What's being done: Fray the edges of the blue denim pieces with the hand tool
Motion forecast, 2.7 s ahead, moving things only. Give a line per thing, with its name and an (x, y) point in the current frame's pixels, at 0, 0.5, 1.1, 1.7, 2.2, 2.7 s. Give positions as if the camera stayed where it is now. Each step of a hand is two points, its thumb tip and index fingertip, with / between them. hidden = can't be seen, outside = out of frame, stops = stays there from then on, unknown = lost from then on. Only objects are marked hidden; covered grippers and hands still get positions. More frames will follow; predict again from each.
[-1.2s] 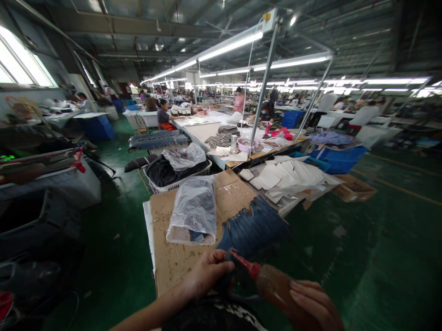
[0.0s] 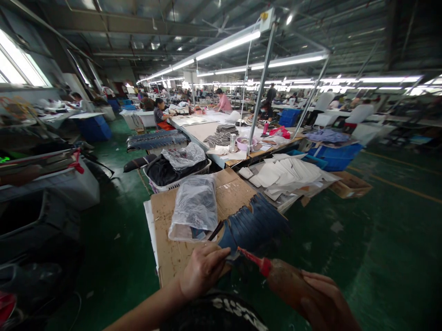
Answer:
glue bottle with red nozzle: (287, 282) (279, 287) (270, 292) (273, 285) (278, 281) (279, 280)
blue denim piece: (226, 253) (221, 258) (219, 263) (219, 260) (222, 257) (221, 268)
left hand: (225, 258)/(233, 252) (217, 261)/(226, 253) (217, 263)/(225, 256) (218, 262)/(228, 253) (219, 253)/(227, 246) (229, 243)/(235, 237)

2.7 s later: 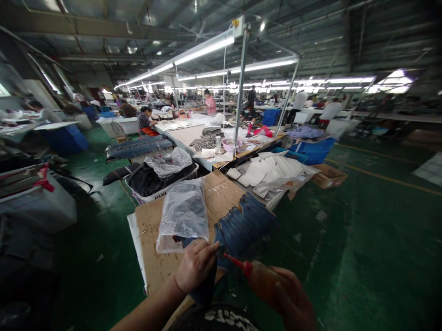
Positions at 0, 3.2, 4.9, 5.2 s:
glue bottle with red nozzle: (267, 281) hidden (294, 294) (288, 292)
blue denim piece: (206, 280) (215, 235) stops
left hand: (214, 251)/(220, 245) (232, 249)/(236, 258) (227, 259)/(239, 251) (224, 260)/(237, 252)

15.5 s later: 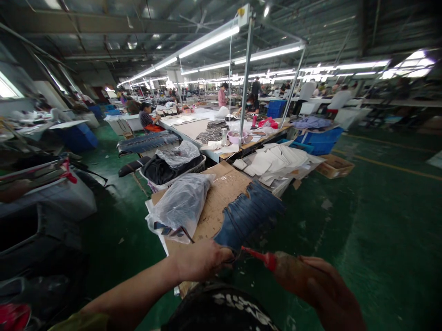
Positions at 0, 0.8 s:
glue bottle with red nozzle: (292, 275) (278, 266)
blue denim piece: (224, 260) (199, 224)
left hand: (230, 265)/(228, 268) (224, 247)/(222, 249)
right hand: (306, 276)/(303, 263) (290, 266)/(289, 257)

